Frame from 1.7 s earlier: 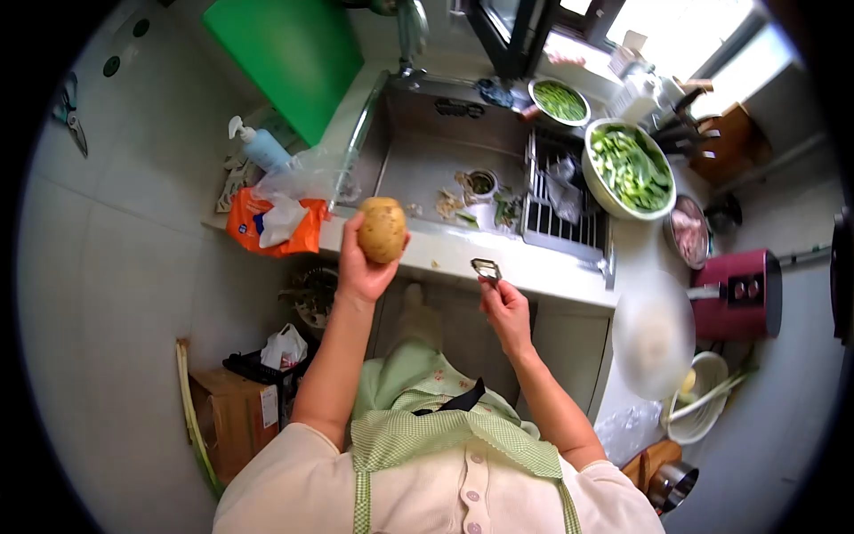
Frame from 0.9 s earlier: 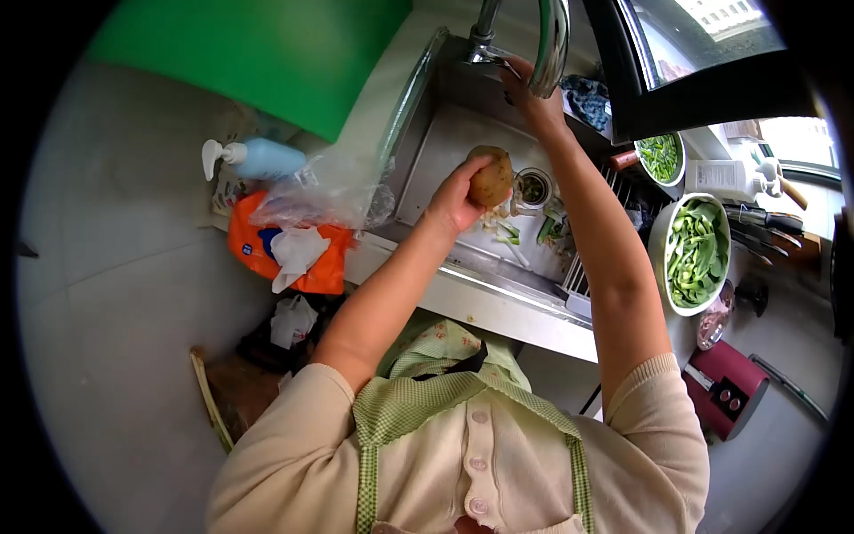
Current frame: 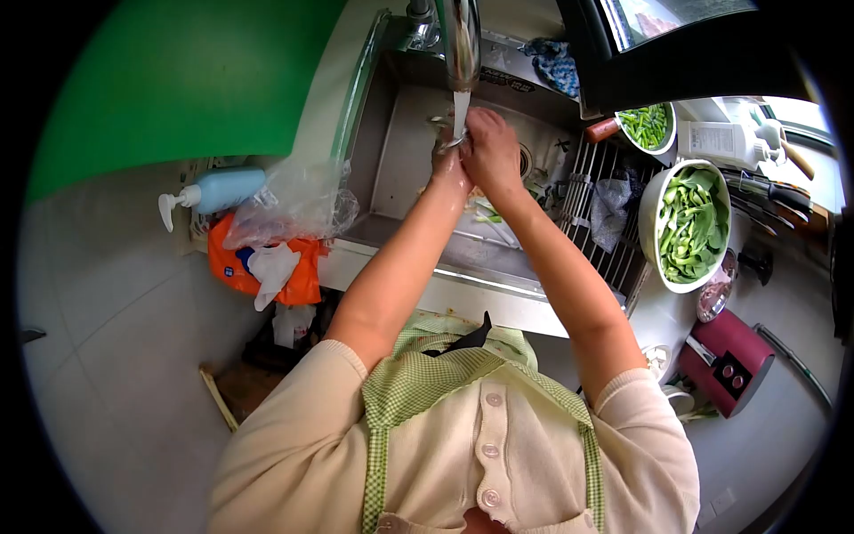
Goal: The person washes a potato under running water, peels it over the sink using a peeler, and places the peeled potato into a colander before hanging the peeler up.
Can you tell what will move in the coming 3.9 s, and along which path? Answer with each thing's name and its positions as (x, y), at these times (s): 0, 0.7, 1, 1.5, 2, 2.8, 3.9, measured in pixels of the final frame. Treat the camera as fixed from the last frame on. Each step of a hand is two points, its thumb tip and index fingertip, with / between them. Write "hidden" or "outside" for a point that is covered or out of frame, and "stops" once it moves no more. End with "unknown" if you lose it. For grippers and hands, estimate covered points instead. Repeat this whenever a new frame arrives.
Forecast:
potato: hidden (465, 157) (464, 160) (458, 157) (457, 158) (464, 145) (438, 161)
metal peeler: (447, 138) (461, 140) (466, 141) (453, 132) (456, 118) (449, 72) (469, 152)
left hand: (454, 115)/(474, 109) (458, 116)/(457, 123) (451, 118)/(471, 130) (443, 124)/(467, 126) (442, 126)/(465, 124) (449, 121)/(469, 119) (442, 145)/(438, 138)
right hand: (467, 122)/(463, 109) (474, 146)/(481, 132) (468, 146)/(475, 124) (463, 141)/(469, 133) (461, 129)/(466, 131) (456, 79)/(461, 66) (487, 164)/(481, 150)

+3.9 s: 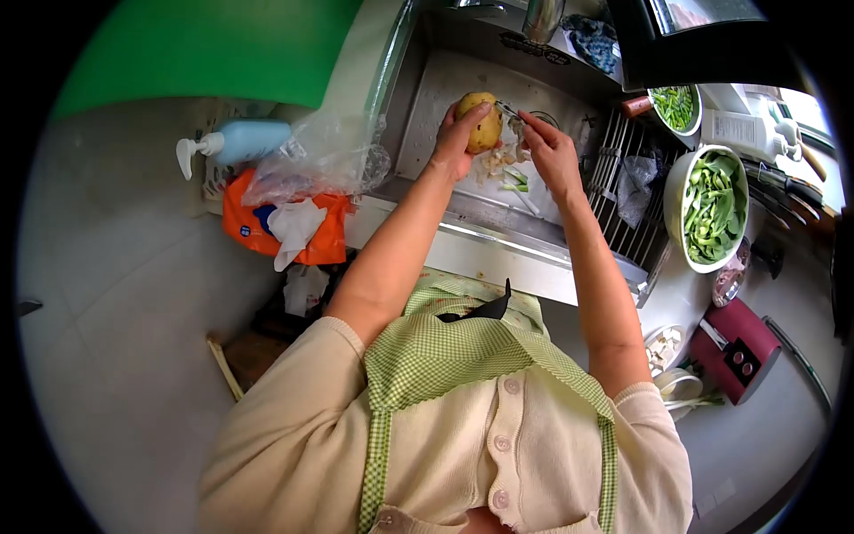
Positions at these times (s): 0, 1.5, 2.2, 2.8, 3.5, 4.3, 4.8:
potato: (479, 121) (471, 103) (459, 109) (462, 111) (467, 114) (470, 100) (466, 100)
metal peeler: (511, 113) (498, 121) (502, 108) (485, 132) (497, 100) (482, 148) (477, 157)
left hand: (485, 105)/(478, 100) (473, 88)/(466, 80) (445, 90)/(454, 88) (452, 94)/(455, 92) (455, 93)/(469, 95) (457, 79)/(477, 86) (452, 82)/(460, 85)
right hand: (529, 127)/(522, 113) (511, 148)/(508, 129) (514, 123)/(510, 110) (498, 162)/(495, 141) (514, 120)/(509, 107) (497, 173)/(496, 154) (494, 181)/(489, 160)

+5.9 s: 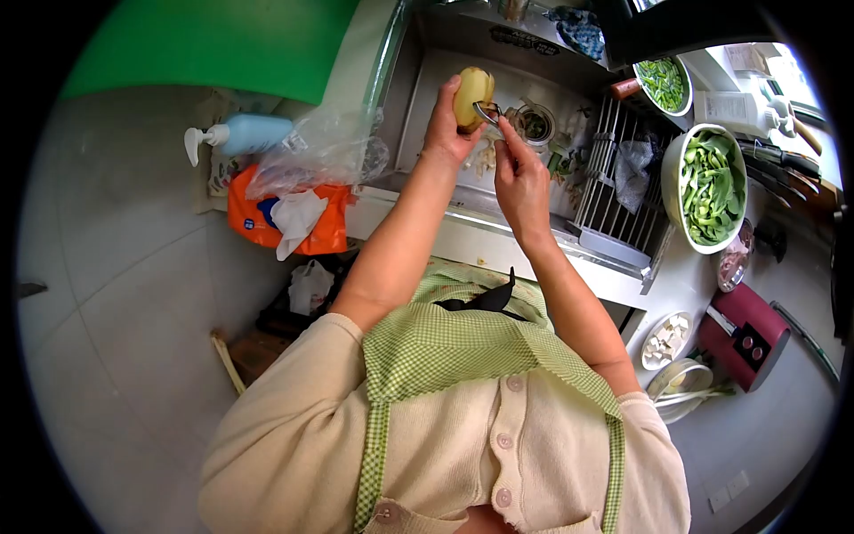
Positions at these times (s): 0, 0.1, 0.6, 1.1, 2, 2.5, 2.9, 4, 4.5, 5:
potato: (472, 99) (475, 101) (472, 93) (479, 81) (461, 93) (480, 105) (493, 100) (478, 97) (484, 108) (478, 102)
metal peeler: (490, 115) (491, 123) (498, 124) (485, 132) (494, 157) (506, 87) (508, 107) (528, 112) (508, 99) (485, 152)
left hand: (453, 75)/(474, 82) (452, 76)/(480, 86) (455, 74)/(474, 84) (476, 67)/(478, 71) (442, 76)/(468, 83) (471, 88)/(485, 89) (481, 81)/(495, 84) (467, 80)/(487, 88) (478, 93)/(489, 90) (471, 86)/(483, 88)
right hand: (499, 149)/(501, 122) (500, 155)/(502, 129) (511, 153)/(512, 131) (496, 158)/(494, 134) (511, 162)/(505, 151) (526, 112)/(521, 95) (517, 141)/(520, 117) (531, 133)/(536, 118) (525, 125)/(522, 107) (492, 179)/(495, 154)

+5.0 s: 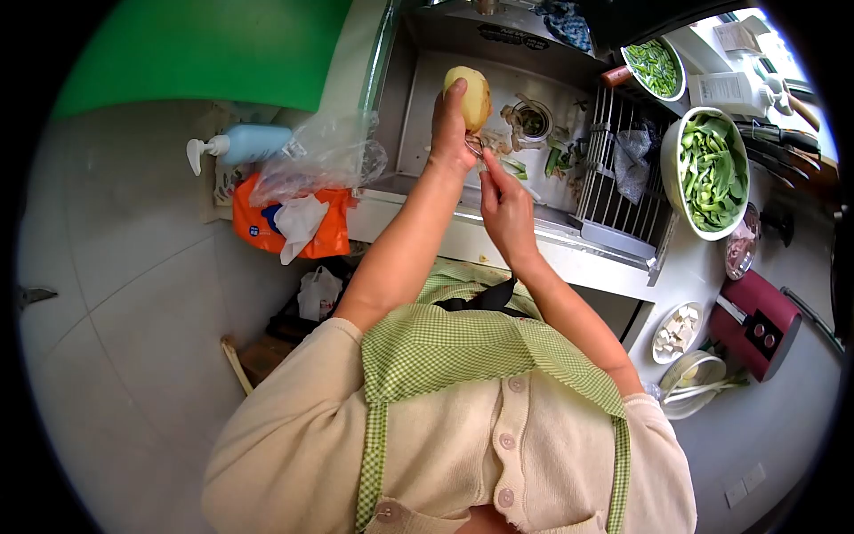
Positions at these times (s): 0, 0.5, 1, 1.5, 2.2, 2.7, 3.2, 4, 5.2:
metal peeler: (476, 147) (508, 103) (492, 86) (487, 104) (507, 102) (493, 96) (470, 144) (497, 98) (503, 96)
left hand: (459, 83)/(473, 86) (467, 89)/(485, 91) (458, 87)/(472, 85) (452, 78)/(466, 78) (459, 80)/(475, 81) (451, 84)/(465, 83) (434, 75)/(456, 78) (454, 88)/(466, 87) (452, 77)/(478, 86)
right hand: (485, 173)/(487, 149) (495, 121)/(515, 108) (510, 105)/(508, 92) (493, 137)/(497, 116) (495, 120)/(512, 107) (506, 119)/(507, 104) (475, 173)/(482, 148) (514, 119)/(513, 103) (518, 123)/(518, 104)

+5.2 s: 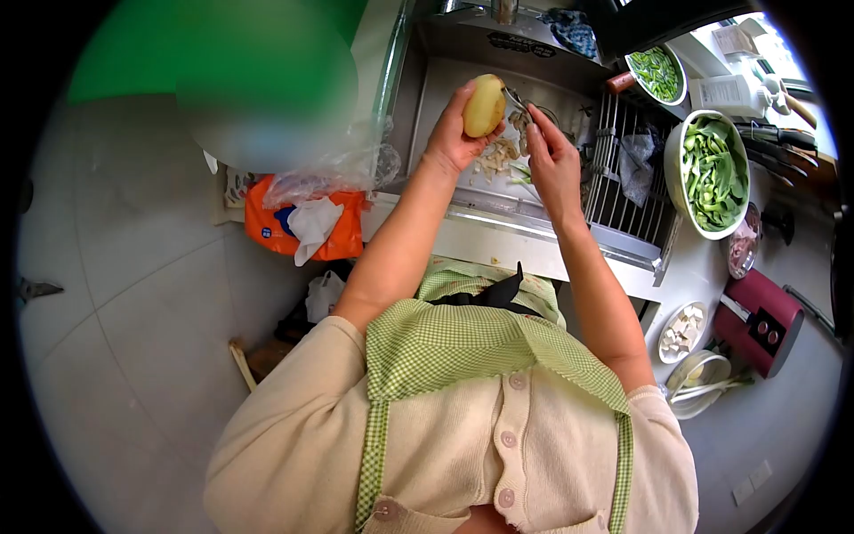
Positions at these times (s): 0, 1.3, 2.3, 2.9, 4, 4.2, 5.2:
potato: (483, 105) (485, 100) (490, 100) (510, 113) (498, 113) (464, 68) (509, 100)
metal peeler: (516, 101) (519, 117) (515, 84) (531, 109) (512, 141) (489, 195) (532, 100)
left hand: (467, 83)/(491, 92) (472, 79)/(485, 82) (481, 86)/(498, 85) (498, 93)/(517, 94) (477, 83)/(503, 96) (436, 47)/(477, 55) (503, 83)/(516, 80)
right hand: (531, 128)/(530, 109) (532, 143)/(535, 118) (531, 111)/(528, 93) (537, 146)/(544, 119) (521, 183)/(520, 153) (505, 216)/(506, 192) (541, 133)/(544, 109)

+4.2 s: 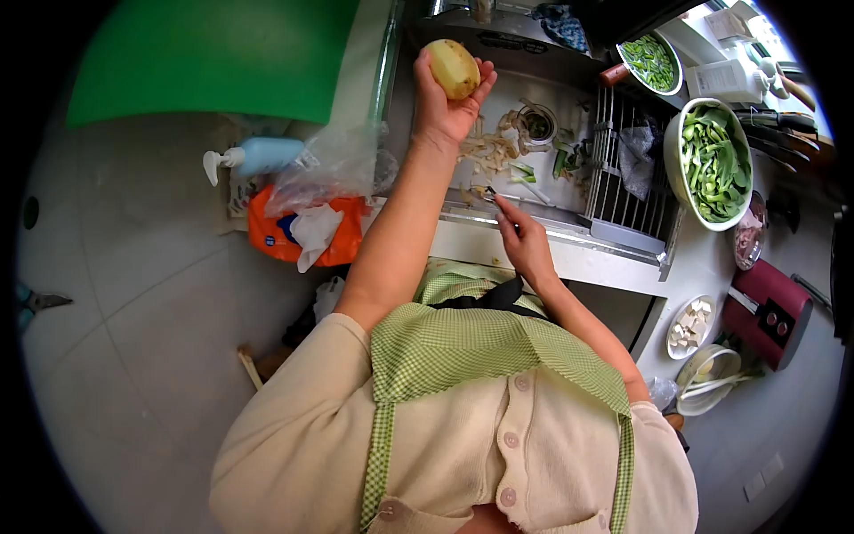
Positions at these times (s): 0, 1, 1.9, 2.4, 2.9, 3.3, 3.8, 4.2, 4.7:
potato: (452, 69) (498, 98) (502, 94) (484, 96) (486, 96) (468, 82) (475, 82) (472, 75) (480, 83)
metal peeler: (486, 195) (520, 97) (550, 97) (522, 90) (514, 133) (525, 131) (506, 108) (512, 125) (516, 105)
left hand: (423, 51)/(465, 55) (491, 82)/(505, 78) (497, 77)/(508, 74) (479, 82)/(492, 76) (482, 83)/(487, 75) (448, 62)/(473, 64) (460, 66)/(480, 68) (450, 61)/(475, 59) (479, 71)/(486, 67)
right hand: (503, 216)/(502, 192) (531, 130)/(533, 105) (539, 122)/(552, 108) (541, 116)/(541, 95) (517, 167)/(517, 144) (536, 158)/(536, 138) (518, 140)/(520, 117) (525, 154)/(524, 136) (530, 135)/(531, 113)

